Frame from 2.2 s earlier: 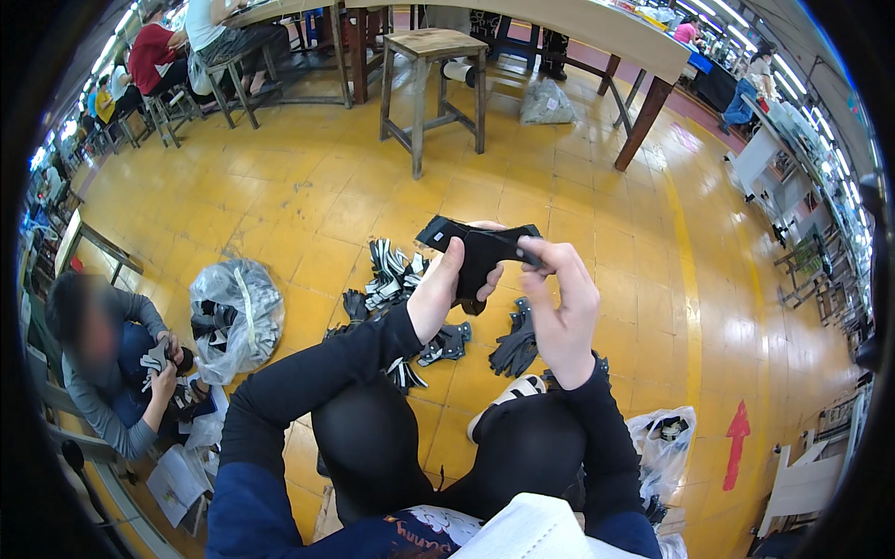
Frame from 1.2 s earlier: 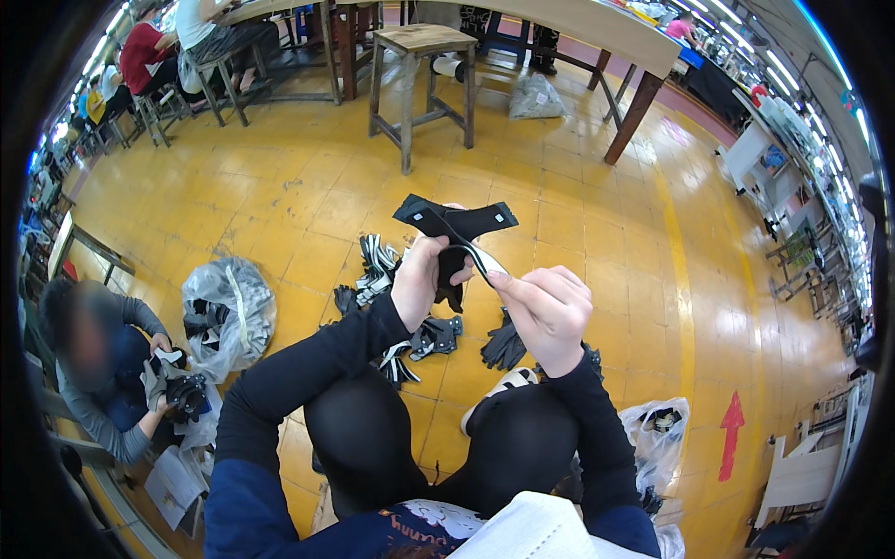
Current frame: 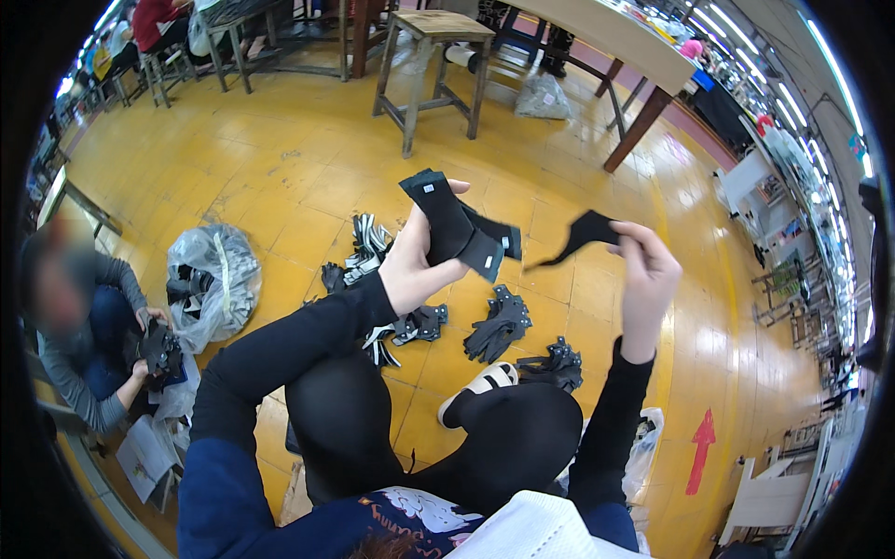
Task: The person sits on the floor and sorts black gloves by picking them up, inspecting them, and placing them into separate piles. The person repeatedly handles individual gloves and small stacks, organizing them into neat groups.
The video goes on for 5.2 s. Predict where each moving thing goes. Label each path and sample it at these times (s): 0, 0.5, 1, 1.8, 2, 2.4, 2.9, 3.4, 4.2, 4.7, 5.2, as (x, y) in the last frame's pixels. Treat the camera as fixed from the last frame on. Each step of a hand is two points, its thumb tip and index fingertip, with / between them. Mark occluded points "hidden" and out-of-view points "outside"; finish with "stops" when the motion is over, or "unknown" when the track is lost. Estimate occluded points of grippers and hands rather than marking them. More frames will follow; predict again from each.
small stack of black fabric pieces: (450, 226) (470, 279) (458, 235) (439, 206) (375, 178) (385, 253) (381, 317) (500, 340) (496, 333) hidden hidden
black fabric piece: (587, 231) (504, 259) (507, 239) (494, 252) (517, 247) (494, 337) (491, 327) hidden hidden hidden hidden
left hand: (460, 265)/(460, 187) (475, 312)/(502, 225) (465, 260)/(465, 188) (467, 228)/(452, 185) (419, 190)/(395, 156) (394, 255)/(405, 256) (384, 323)/(392, 317) (417, 366)/(425, 346) (342, 399)/(326, 410) (350, 389)/(336, 404) (398, 323)/(402, 315)
right hand: (625, 237)/(620, 224) (503, 268)/(495, 264) (516, 244)/(515, 236) (507, 244)/(513, 252) (543, 254)/(553, 256) (504, 337)/(506, 328) (493, 308)/(500, 303) (500, 333)/(499, 329) (495, 347)/(529, 335) (472, 314)/(501, 289) (444, 317)/(449, 295)

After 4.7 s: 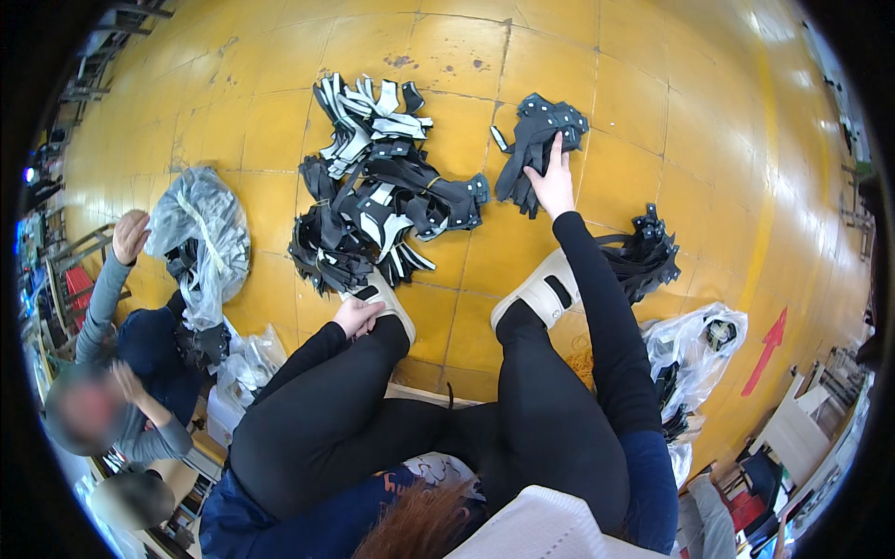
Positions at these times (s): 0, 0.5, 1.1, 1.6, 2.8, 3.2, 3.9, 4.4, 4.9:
large bundle of black fabric pieces: (434, 189) (434, 189) (446, 205) (482, 236) (361, 207) (345, 204) (249, 190) (332, 209) (378, 220)
yellow rubber band: (432, 183) (432, 183) (450, 203) (488, 242) hidden (344, 253) hidden hidden hidden
left hand: (382, 302)/(370, 326) (418, 216)/(422, 204) (381, 170)/(386, 158) (363, 234)/(367, 213) (401, 232)/(414, 203) (388, 217)/(397, 207) (249, 187)/(267, 174) (355, 228)/(379, 213) (407, 240)/(412, 226)
right hand: (527, 169)/(565, 131) (486, 187)/(488, 153) (481, 221)/(484, 195) (534, 266)/(533, 235) (424, 251)/(413, 240) (410, 264)/(404, 258) (540, 279)/(541, 274) (573, 290)/(577, 275) (452, 233)/(473, 235)

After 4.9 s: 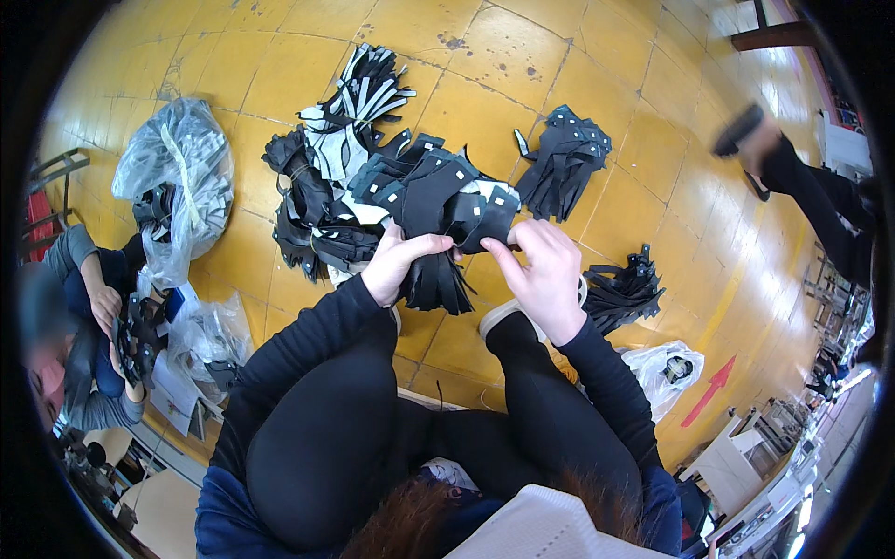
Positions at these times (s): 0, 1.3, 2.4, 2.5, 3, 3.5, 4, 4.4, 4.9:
large bundle of black fabric pieces: (439, 217) (386, 219) (430, 233) (431, 237) (438, 236) (427, 220) (436, 234) (435, 236) (408, 205)
black fabric piece: (485, 224) (753, 209) hidden hidden hidden hidden hidden hidden hidden
black fabric piece with white backing: hidden hidden hidden hidden (460, 235) (444, 286) (466, 264) (465, 278) (444, 301)
left hand: (446, 240)/(447, 224) (402, 251)/(404, 223) (405, 231)/(447, 231) (413, 235)/(449, 232) (430, 246)/(458, 242) (409, 220)/(452, 221) (427, 231)/(459, 232) (437, 248)/(450, 246) (424, 223)/(430, 219)
right hand: (495, 243)/(519, 251) (763, 245)/(759, 253) (516, 218)/(514, 188) (481, 243)/(479, 206) (484, 244)/(489, 208) (471, 311)/(472, 305) (494, 268)/(493, 261) (462, 284)/(481, 277) (478, 313)/(453, 301)

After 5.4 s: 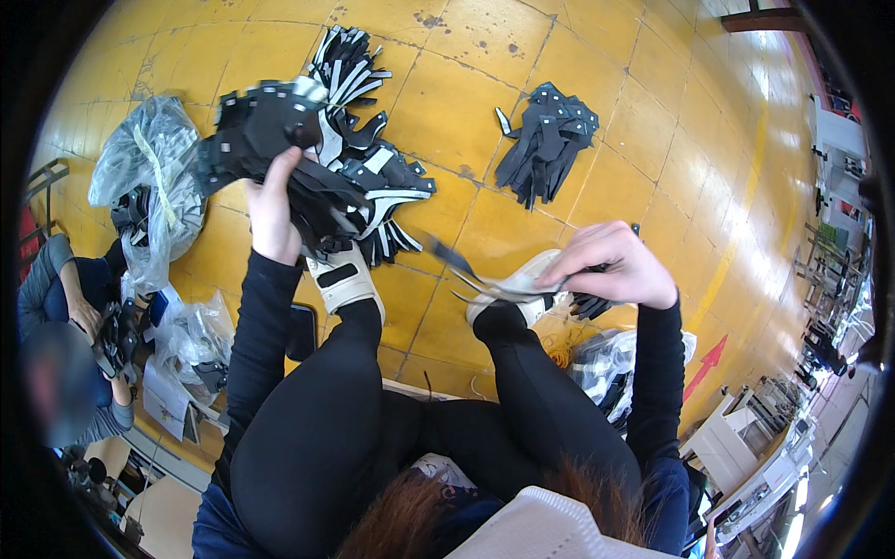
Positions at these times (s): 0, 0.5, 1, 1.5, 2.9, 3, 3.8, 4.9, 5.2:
large bundle of black fabric pieces: (284, 154) (316, 154) (409, 207) (394, 196) (417, 225) (415, 226) (417, 237) (419, 233) (411, 232)
black fabric piece with white backing: (506, 286) (549, 146) (561, 128) (561, 128) hidden hidden hidden hidden hidden
black fabric piece with white backing: hidden hidden (437, 203) (438, 238) (548, 149) stops
bunch of black fabric pieces with white backing: hidden hidden hidden hidden hidden hidden (444, 252) (415, 278) (439, 269)
left hand: (290, 150)/(292, 143) (295, 167)/(336, 153) (413, 228)/(429, 209) (396, 212)/(412, 193) (408, 237)/(425, 236) (409, 239)/(424, 235) (423, 261)/(435, 258) (419, 251)/(418, 246) (413, 251)/(432, 232)
right hand: (564, 286)/(549, 280) (570, 131)/(568, 118) (489, 196)/(484, 162) (476, 261)/(482, 260) (571, 233)/(576, 211) (546, 240)/(551, 215) (465, 261)/(466, 252) (442, 287)/(435, 274) (464, 274)/(455, 265)

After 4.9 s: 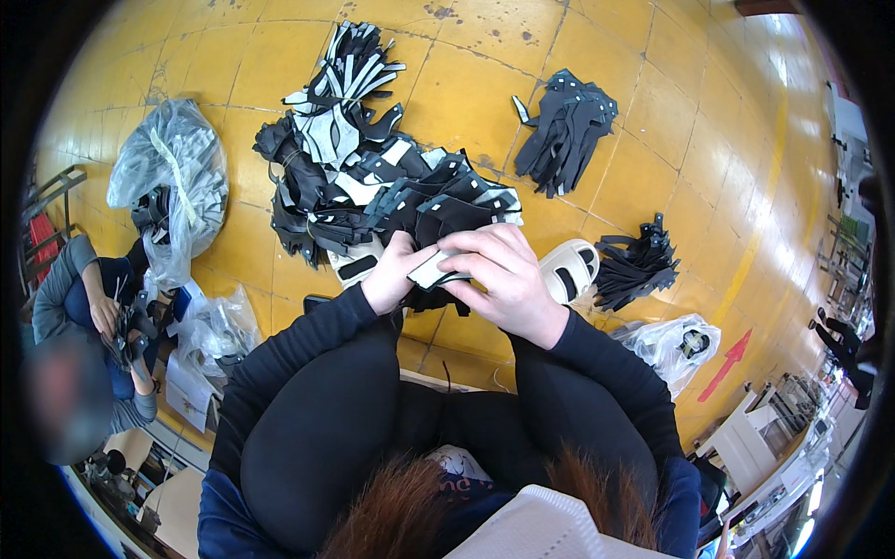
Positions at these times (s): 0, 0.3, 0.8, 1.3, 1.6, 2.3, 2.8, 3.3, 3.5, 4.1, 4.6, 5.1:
large bundle of black fabric pieces: (439, 224) (429, 223) (430, 219) (433, 223) (433, 225) (436, 220) (438, 229) (437, 229) (441, 226) (382, 185) (400, 186) (443, 219)
bunch of black fabric pieces with white backing: (434, 268) (457, 260) (444, 266) (441, 253) (443, 251) (443, 267) (441, 268) (442, 258) (441, 265) (538, 277) (569, 140) (564, 133)
left hand: (439, 242)/(438, 237) (431, 242)/(451, 223) (412, 216)/(455, 210) (419, 221)/(461, 212) (417, 227)/(462, 219) (422, 225)/(458, 226) (401, 221)/(458, 221) (402, 226)/(462, 232) (419, 218)/(455, 216) (400, 196)/(408, 187) (398, 199)/(422, 193) (428, 227)/(466, 214)
right hand: (461, 277)/(453, 264) (483, 264)/(472, 255) (494, 254)/(483, 241) (488, 256)/(475, 235) (498, 248)/(477, 229) (478, 272)/(454, 257) (473, 268)/(466, 250) (476, 266)/(465, 241) (482, 268)/(465, 254) (571, 283)/(562, 259) (587, 133)/(586, 114) (478, 219)/(476, 189)

